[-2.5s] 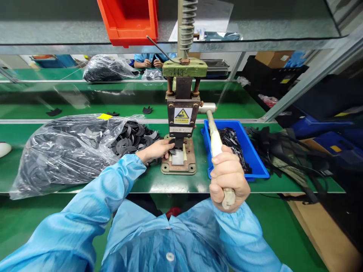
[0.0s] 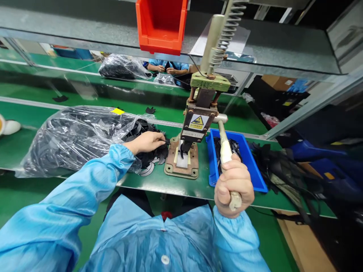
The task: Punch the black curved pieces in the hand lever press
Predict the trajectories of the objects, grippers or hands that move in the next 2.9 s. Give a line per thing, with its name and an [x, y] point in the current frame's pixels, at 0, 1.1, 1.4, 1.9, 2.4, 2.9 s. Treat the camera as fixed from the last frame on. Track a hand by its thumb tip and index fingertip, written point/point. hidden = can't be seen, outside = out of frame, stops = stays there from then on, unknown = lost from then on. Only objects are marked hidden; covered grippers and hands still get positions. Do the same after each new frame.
black curved piece: [166, 142] [176, 145] stops
left hand: [165, 144]/[164, 144] [179, 148]/[174, 150] [179, 149]/[175, 151] [181, 150]/[179, 152] [180, 151]/[179, 150] [180, 149]/[177, 153]

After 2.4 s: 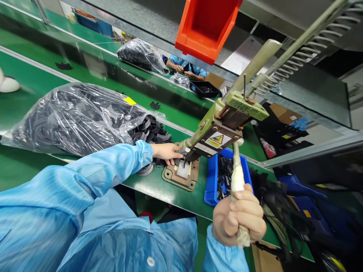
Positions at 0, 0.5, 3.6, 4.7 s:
press lever with taped handle: [238, 178] [238, 178] hidden [326, 168]
black curved piece: [186, 161] [186, 161] [154, 211] [173, 199]
left hand: [183, 158]/[181, 157] [183, 157]/[178, 160] [167, 194]/[155, 196] [172, 176]/[165, 181]
right hand: [234, 215]/[233, 219] [233, 216]/[233, 218] [163, 203]/[160, 198] [178, 198]/[178, 190]

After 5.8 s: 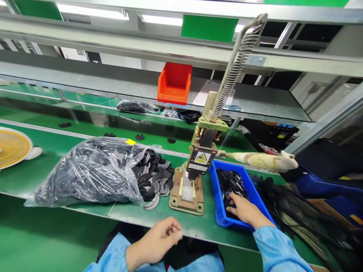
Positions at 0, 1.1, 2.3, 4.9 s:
press lever with taped handle: [261, 160] [261, 160] [255, 165] [232, 192]
thin black strip: hidden [205, 212] [184, 183] hidden
left hand: [183, 233]/[180, 232] [189, 229]/[191, 217] [180, 185]/[182, 185] unknown
right hand: [230, 207]/[228, 200] [214, 217]/[213, 214] [292, 181]/[270, 152] [227, 230]/[227, 233]

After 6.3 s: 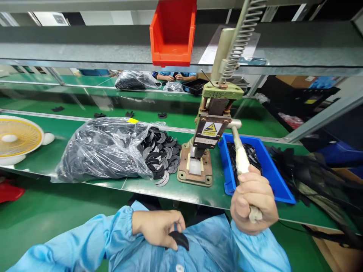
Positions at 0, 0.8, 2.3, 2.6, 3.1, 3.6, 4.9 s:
black curved piece: [180, 240] hidden [195, 159] stops
black curved piece: hidden hidden hidden hidden [178, 150] [180, 157] [187, 152]

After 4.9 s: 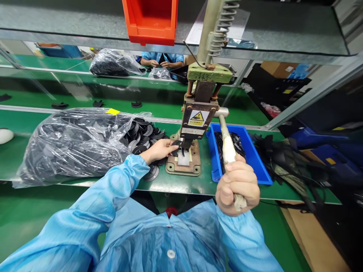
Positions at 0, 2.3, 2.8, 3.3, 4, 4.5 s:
press lever with taped handle: [229, 149] [298, 104] stops
black curved piece: [184, 150] [178, 185] [177, 191] [167, 137] [169, 112] [169, 112]
left hand: [181, 147]/[174, 150] [177, 184]/[168, 186] [178, 179]/[168, 177] [170, 130]/[163, 134] [172, 151]/[173, 153] [176, 194]/[176, 196]
right hand: [224, 186]/[227, 189] [177, 188]/[177, 183] [181, 191]/[178, 188] [194, 188]/[190, 180] [228, 167]/[228, 158] [221, 163]/[226, 163]

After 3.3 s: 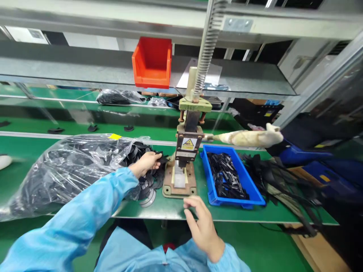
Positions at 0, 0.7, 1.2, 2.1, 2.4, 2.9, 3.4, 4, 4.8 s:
press lever with taped handle: [247, 138] [247, 138] [247, 138] [247, 138] [247, 138] [247, 138] [236, 144] [214, 168] [215, 169]
black curved piece: [162, 159] [164, 139] stops
thin black strip: hidden hidden [217, 180] [186, 211] [186, 212] [175, 179] [178, 169] hidden hidden
left hand: [165, 152]/[159, 156] [167, 173]/[168, 175] [171, 218]/[172, 221] [183, 219]/[185, 210] [183, 216]/[185, 213] [176, 187]/[175, 180] [176, 172]/[177, 173] [160, 157]/[159, 155] [169, 163]/[162, 166]
right hand: [189, 210]/[184, 202] [222, 187]/[220, 177] [214, 183]/[220, 183] [191, 212]/[189, 205] [190, 212]/[187, 207] [205, 193]/[201, 184] [250, 152]/[246, 143] [212, 202]/[213, 207] [212, 202]/[213, 207]

